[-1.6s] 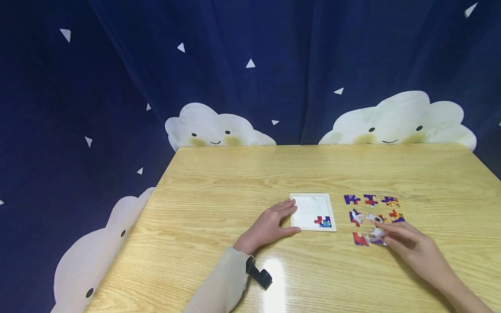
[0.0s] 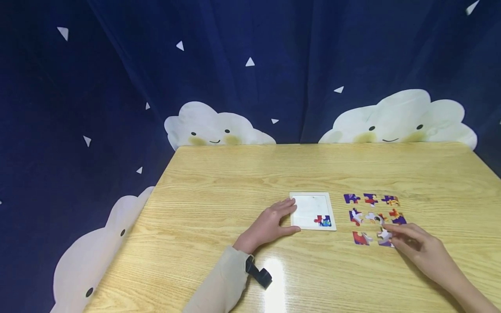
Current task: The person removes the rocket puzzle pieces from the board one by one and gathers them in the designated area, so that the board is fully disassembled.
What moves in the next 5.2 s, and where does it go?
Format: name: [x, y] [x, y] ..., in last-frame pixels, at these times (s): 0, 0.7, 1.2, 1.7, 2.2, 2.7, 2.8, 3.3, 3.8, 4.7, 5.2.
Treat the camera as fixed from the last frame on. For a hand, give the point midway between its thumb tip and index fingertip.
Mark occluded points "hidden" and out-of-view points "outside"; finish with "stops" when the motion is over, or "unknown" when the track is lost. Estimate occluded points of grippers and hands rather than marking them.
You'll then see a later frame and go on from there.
red and blue puzzle piece: [323, 221] [323, 221] [323, 221] [323, 221] [323, 221] [323, 220] [323, 221] [323, 221] [324, 219] [341, 222] [367, 226]
right hand: [388, 232] [382, 230] [353, 224] [327, 220] [323, 219] [323, 220] [323, 220] [323, 220] [326, 215] [343, 218] [369, 221]

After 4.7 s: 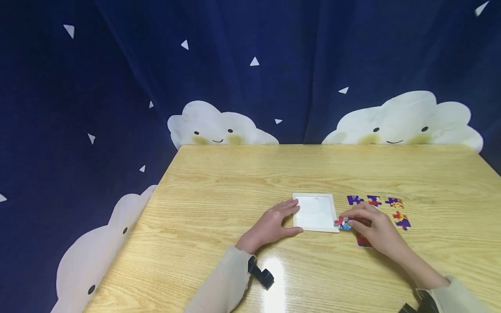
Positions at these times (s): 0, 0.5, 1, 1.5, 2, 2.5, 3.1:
red and blue puzzle piece: [344, 223] [371, 228] [394, 236] [407, 241] stops
right hand: [346, 219] [373, 223] [396, 228] [410, 234] [416, 236] [414, 237] [412, 238]

